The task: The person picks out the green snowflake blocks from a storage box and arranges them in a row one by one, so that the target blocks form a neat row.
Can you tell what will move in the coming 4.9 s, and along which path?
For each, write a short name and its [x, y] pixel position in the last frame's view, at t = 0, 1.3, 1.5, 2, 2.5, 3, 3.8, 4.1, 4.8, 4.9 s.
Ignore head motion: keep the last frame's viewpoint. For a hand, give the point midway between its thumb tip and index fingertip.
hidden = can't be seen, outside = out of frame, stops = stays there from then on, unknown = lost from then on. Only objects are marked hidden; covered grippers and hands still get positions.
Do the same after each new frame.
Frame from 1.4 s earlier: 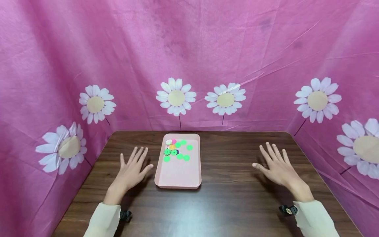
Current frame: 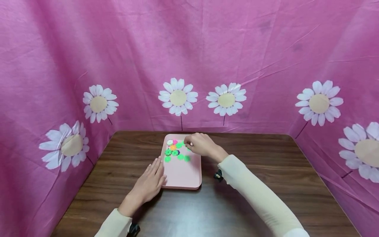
green snowflake block: [168, 152] [167, 152] [168, 151] [169, 150] [175, 143] [194, 135] [219, 133] [225, 135] [223, 142] [222, 144]
left hand: [167, 170] [169, 162] [169, 161] stops
right hand: [188, 146] [169, 153] [171, 153] [172, 153] [177, 145] [196, 137] [223, 136] [228, 137] [227, 144] [226, 145]

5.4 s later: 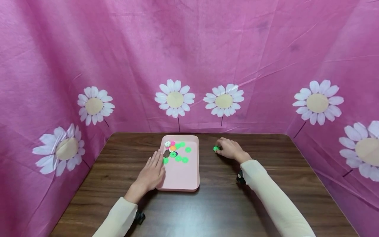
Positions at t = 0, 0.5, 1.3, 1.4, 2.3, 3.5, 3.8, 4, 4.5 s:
right hand: [220, 151] [220, 151] [214, 144] [213, 144] [184, 139] [171, 147] [173, 146] [174, 145] [176, 148]

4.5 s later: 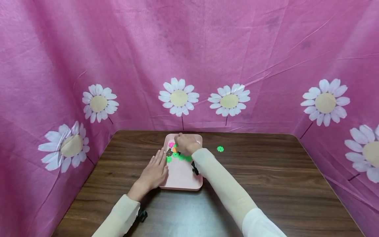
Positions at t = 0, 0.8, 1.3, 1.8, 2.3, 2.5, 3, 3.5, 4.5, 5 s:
green snowflake block: hidden [177, 144] [181, 139] [193, 133] [208, 131] [214, 133] [227, 136] [232, 140] [231, 149] [231, 149]
right hand: [180, 147] [179, 146] [183, 141] [196, 135] [211, 133] [218, 134] [231, 139] [236, 143] [235, 151] [235, 151]

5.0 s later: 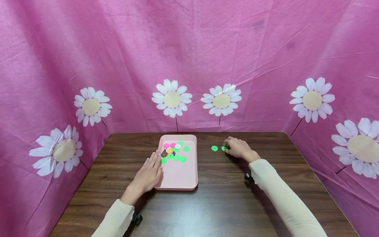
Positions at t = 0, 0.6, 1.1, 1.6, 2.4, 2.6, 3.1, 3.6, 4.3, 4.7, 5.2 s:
right hand: [229, 150] [224, 145] [209, 142] [191, 143] [180, 149] [180, 149] [181, 153] [179, 152] [181, 153] [182, 151] [183, 147]

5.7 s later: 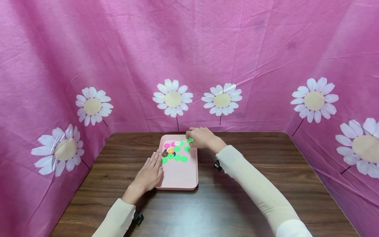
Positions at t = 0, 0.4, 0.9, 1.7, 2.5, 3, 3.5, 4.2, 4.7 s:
green snowflake block: [190, 140] [200, 140] [214, 139] [232, 141] [234, 146] stops
right hand: [192, 143] [202, 142] [217, 141] [236, 143] [237, 148] [237, 149] [238, 149] [226, 142] [203, 141]

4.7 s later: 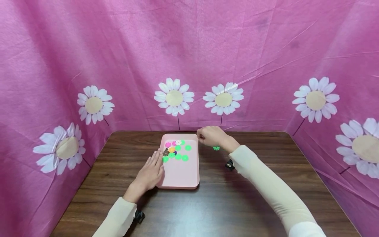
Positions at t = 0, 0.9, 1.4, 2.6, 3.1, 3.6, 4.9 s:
green snowflake block: [178, 148] [178, 148] [178, 148] [180, 149] [182, 146] [188, 141] [218, 136]
right hand: [205, 141] [182, 143] [182, 149] [185, 152] [186, 148] [190, 143] [221, 139]

